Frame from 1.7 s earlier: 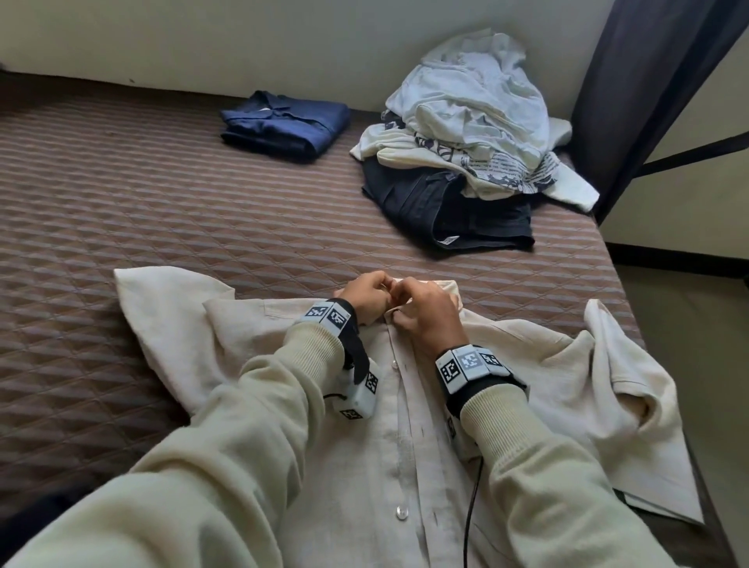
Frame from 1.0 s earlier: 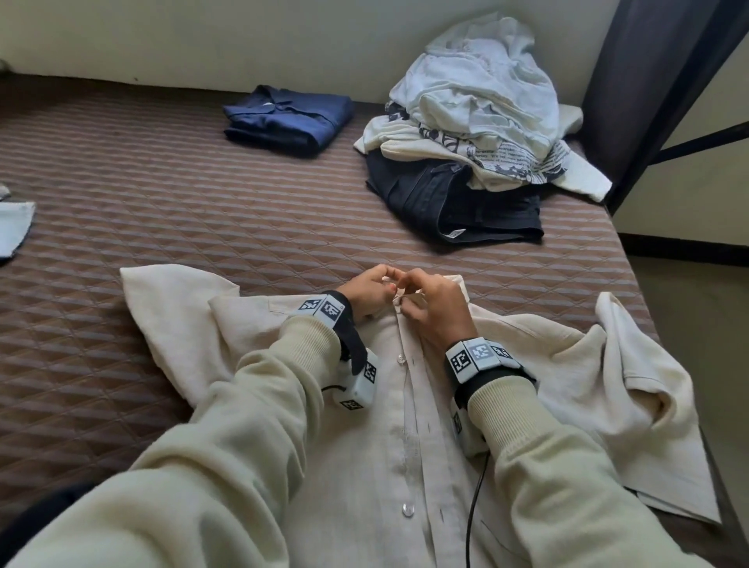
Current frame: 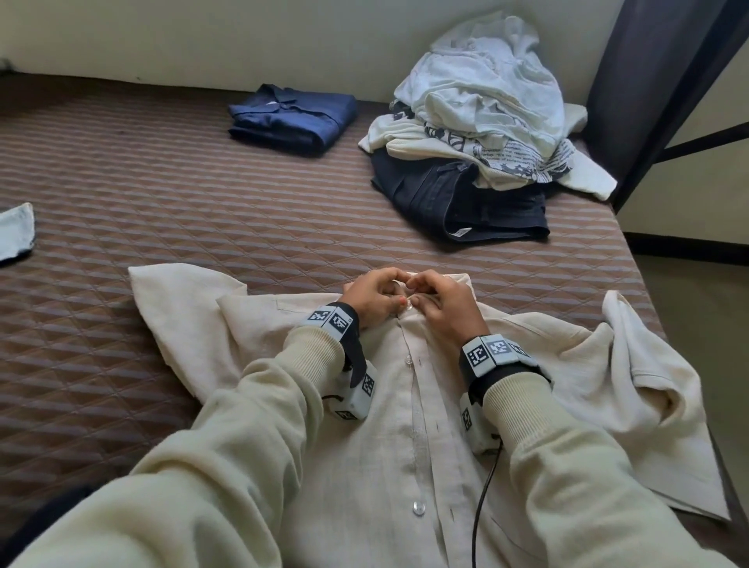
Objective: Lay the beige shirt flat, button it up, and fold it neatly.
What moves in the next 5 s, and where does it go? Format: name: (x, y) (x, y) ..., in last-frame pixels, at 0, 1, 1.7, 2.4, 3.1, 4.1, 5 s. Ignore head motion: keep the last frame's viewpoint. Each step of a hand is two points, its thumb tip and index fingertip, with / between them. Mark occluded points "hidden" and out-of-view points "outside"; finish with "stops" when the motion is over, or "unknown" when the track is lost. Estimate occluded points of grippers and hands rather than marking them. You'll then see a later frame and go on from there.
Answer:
left hand: (413, 306)/(419, 289) (410, 305)/(418, 284) (404, 310)/(400, 322) (412, 348)/(401, 355) (411, 356)/(404, 383) (402, 371)/(403, 373) (284, 314)/(293, 290)
right hand: (415, 300)/(410, 288) (398, 315)/(400, 295) (417, 317)/(424, 310) (422, 359)/(427, 354) (420, 358)/(419, 376) (408, 366)/(411, 377) (526, 333)/(526, 320)

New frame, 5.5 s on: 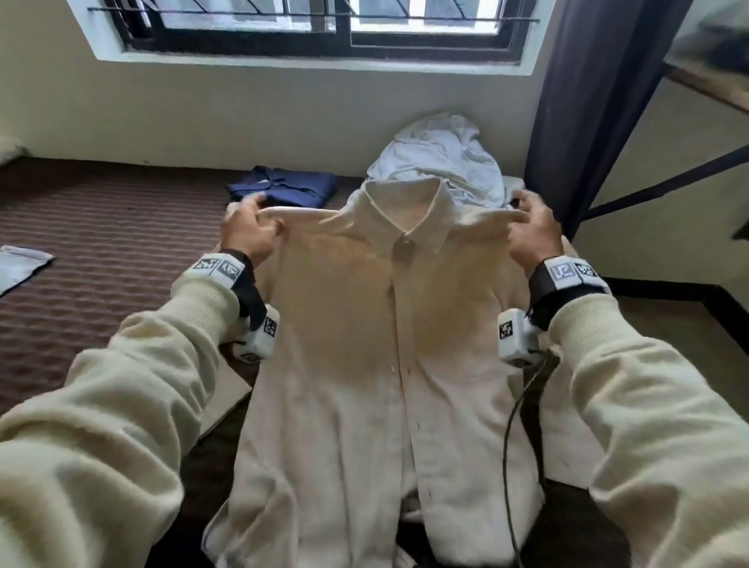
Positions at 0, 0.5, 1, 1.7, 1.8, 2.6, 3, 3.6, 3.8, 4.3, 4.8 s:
beige button-up shirt: (398, 369) (396, 383) (406, 384) (398, 392) (397, 392) (399, 397) (396, 396) (404, 391) (399, 403) (402, 436) (409, 463)
left hand: (277, 222)/(267, 200) (379, 357)/(385, 351) (395, 368)/(386, 371) (397, 370)/(389, 387) (397, 372)/(392, 389) (398, 366)/(397, 384) (392, 371)/(392, 383) (397, 403)/(390, 395) (401, 432)/(405, 445) (440, 458)/(449, 459) (423, 543)/(421, 540)
right hand: (514, 226)/(511, 199) (398, 374)/(414, 366) (423, 373)/(424, 386) (396, 373)/(403, 381) (396, 374)/(404, 379) (398, 383)/(400, 377) (401, 379)/(402, 380) (450, 393)/(450, 385) (530, 456)/(529, 444) (499, 493)/(506, 475) (574, 522)/(598, 564)

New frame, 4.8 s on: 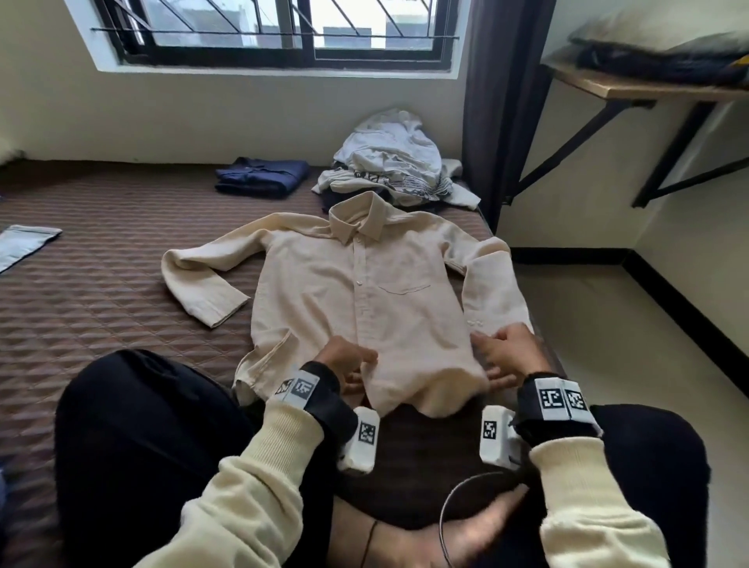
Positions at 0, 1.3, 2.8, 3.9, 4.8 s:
beige button-up shirt: (363, 302) (362, 302) (367, 254) (367, 256) (363, 261)
left hand: (376, 359)/(375, 360) (274, 290)/(254, 291) (304, 280)/(278, 295) (340, 326)/(338, 291) (276, 309)/(258, 304)
right hand: (470, 331)/(485, 352) (446, 289)/(453, 289) (440, 288)/(454, 295) (410, 328)/(429, 306) (458, 303)/(453, 297)

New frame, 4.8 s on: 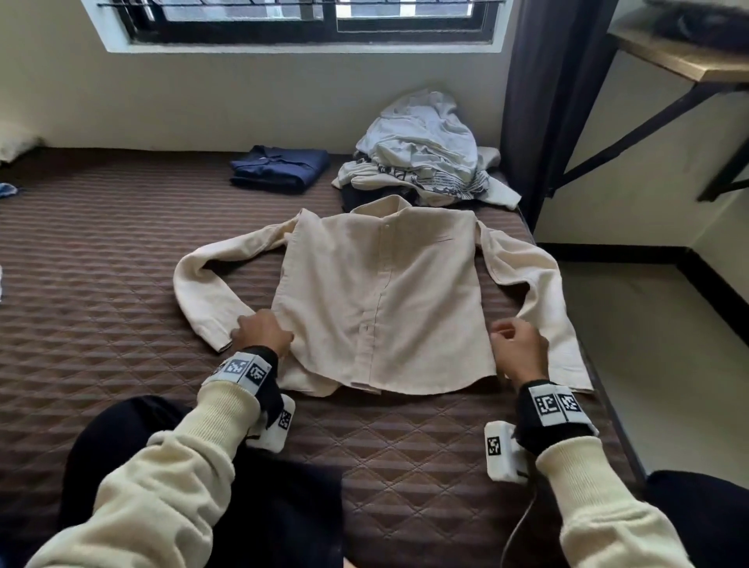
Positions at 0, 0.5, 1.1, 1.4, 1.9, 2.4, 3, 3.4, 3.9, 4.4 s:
left hand: (288, 334)/(269, 326) (252, 325)/(249, 325) (254, 337)/(261, 325) (224, 340)/(230, 339) (313, 335)/(316, 323) (368, 357)/(362, 349) (369, 343)/(371, 342) (391, 345)/(379, 349) stops
right hand: (496, 337)/(489, 329) (484, 367)/(484, 355) (485, 349)/(486, 341) (555, 363)/(546, 343) (452, 354)/(455, 334) (390, 361)/(405, 343) (386, 342)/(398, 341) (389, 345)/(399, 348) (388, 342)/(384, 345) (382, 359)/(386, 352)

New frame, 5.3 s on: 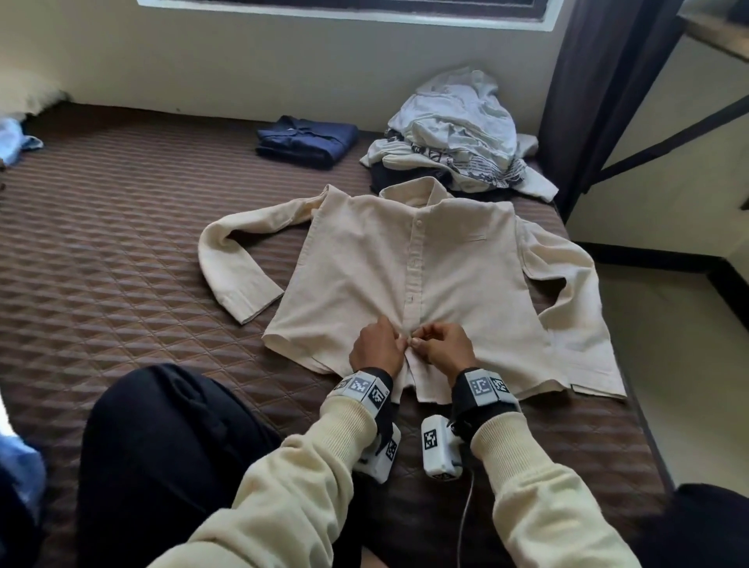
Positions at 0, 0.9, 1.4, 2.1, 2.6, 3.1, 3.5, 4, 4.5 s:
beige button-up shirt: (414, 279) (413, 293) (415, 282) (414, 330) (414, 330) (412, 339) (414, 325) (488, 72) (432, 207)
left hand: (405, 334)/(395, 334) (333, 234)/(327, 228) (310, 239)/(299, 251) (299, 297)/(280, 280) (368, 306)/(371, 302) (340, 234)/(337, 214) (318, 212)/(316, 212) outside outside
right hand: (409, 346)/(412, 343) (491, 258)/(507, 254) (539, 252)/(540, 267) (551, 345)/(565, 325) (469, 338)/(461, 321) (480, 260)/(487, 227) (497, 242)/(502, 242) outside outside

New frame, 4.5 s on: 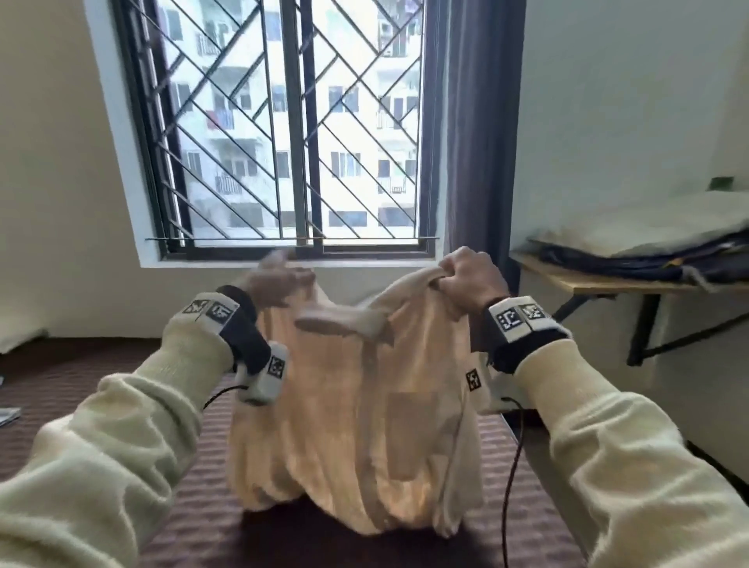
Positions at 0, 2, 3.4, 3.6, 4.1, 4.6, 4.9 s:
beige button-up shirt: (363, 416) (330, 434) (363, 508) (356, 490) (334, 500) (356, 485) (357, 312)
left hand: (319, 274)/(303, 258) (264, 289)/(261, 294) (311, 525)/(313, 522) (262, 480)/(270, 475) (261, 498)/(274, 475) (268, 489)/(260, 489) (253, 310)/(260, 285)
right hand: (433, 280)/(436, 285) (411, 325)/(412, 329) (443, 518)/(442, 502) (451, 461)/(444, 455) (403, 471)/(399, 471) (456, 423)/(452, 423) (471, 316)/(464, 305)

